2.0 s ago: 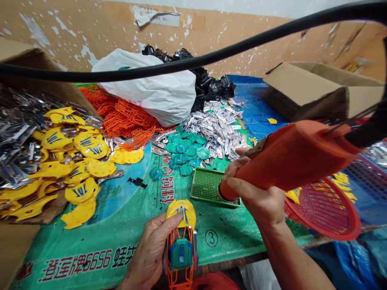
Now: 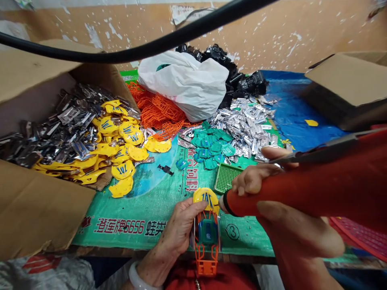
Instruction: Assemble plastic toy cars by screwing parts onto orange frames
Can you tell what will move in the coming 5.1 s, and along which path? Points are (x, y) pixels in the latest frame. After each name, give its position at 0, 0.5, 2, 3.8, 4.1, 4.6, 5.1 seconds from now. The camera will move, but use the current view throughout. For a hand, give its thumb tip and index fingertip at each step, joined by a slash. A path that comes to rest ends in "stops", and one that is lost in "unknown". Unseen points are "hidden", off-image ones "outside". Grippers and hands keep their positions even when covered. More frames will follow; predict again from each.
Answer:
orange electric screwdriver: (317, 181) (321, 180) outside hidden (329, 149) (333, 149) (370, 159)
left hand: (210, 201)/(212, 204) (212, 201)/(212, 205) (210, 203)/(211, 205) (208, 204)/(212, 203) (211, 203)/(212, 205) (213, 208)/(213, 222) (212, 209)/(213, 210)
right hand: (261, 200)/(269, 150) (256, 197)/(264, 153) (301, 179)/(307, 140) unknown

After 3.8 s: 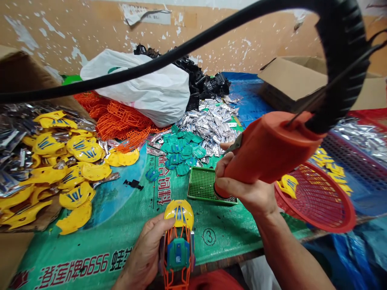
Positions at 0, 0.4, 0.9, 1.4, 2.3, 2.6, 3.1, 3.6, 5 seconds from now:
orange electric screwdriver: hidden (267, 151) (271, 150) (285, 167) (235, 185) (235, 185) (234, 191) (235, 196) (296, 143)
toy car with orange frame and yellow hood: (178, 246) (179, 245) (185, 245) (185, 246) (182, 250) (182, 249) (182, 248) (181, 251) (183, 255)
left hand: (179, 217)/(185, 214) (182, 215)/(186, 215) (184, 220)/(187, 234) (182, 222)/(185, 222) (179, 223)/(181, 220) (180, 223)/(181, 220) (180, 223)/(181, 220) (180, 224)/(178, 225) (180, 242)/(179, 233)

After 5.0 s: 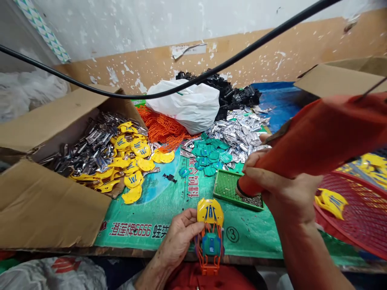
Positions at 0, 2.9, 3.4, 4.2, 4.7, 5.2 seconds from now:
orange electric screwdriver: (308, 145) hidden hidden (258, 102) stops
toy car with orange frame and yellow hood: (210, 237) outside hidden hidden hidden hidden
green perforated screw tray: (237, 190) hidden hidden (237, 189) (235, 203) (190, 216)
left hand: (208, 224)/(206, 220) outside outside (212, 188)/(214, 183) (215, 197)/(215, 195) (176, 212)/(176, 210)
right hand: (246, 167)/(259, 167) outside outside (264, 200)/(261, 198) (264, 211)/(264, 220) (221, 206)/(215, 206)

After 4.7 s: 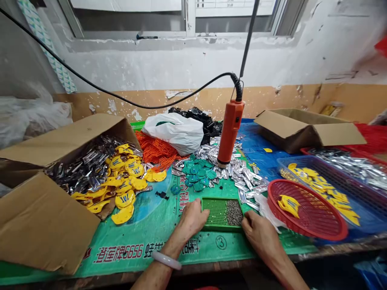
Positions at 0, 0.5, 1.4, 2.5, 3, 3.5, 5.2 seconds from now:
green perforated screw tray: (222, 214) (183, 228) (193, 223) (193, 215) (206, 229) (196, 216) (205, 235)
left hand: (205, 210)/(205, 209) (170, 223)/(170, 224) (176, 212)/(180, 205) unknown
right hand: (246, 218)/(247, 227) (210, 214)/(205, 216) (216, 210)/(213, 202) (222, 216)/(214, 210) (224, 215)/(217, 208) (226, 217)/(220, 207) (223, 220)/(219, 207)

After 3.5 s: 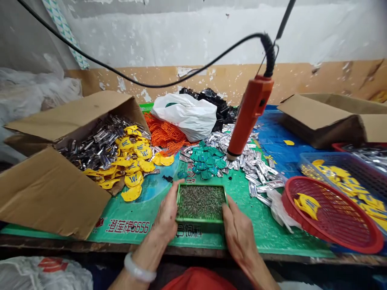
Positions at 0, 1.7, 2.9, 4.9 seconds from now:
green perforated screw tray: (201, 204) (209, 223) (213, 219) (209, 201)

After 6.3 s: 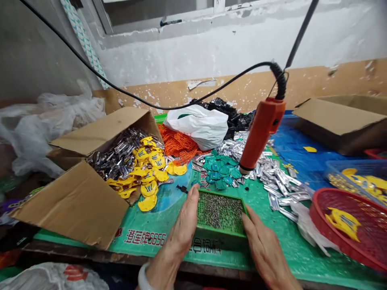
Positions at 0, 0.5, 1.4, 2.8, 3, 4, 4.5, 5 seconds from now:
green perforated screw tray: (221, 214) (221, 218) (236, 232) (220, 216) (226, 238) (240, 228) (218, 229) (221, 213)
right hand: (247, 222)/(244, 210) (247, 224)/(246, 210) (258, 226)/(259, 208) (261, 234)/(250, 214) (255, 235)/(249, 215) (262, 225)/(252, 209) (252, 230)/(241, 211) (252, 227)/(245, 211)

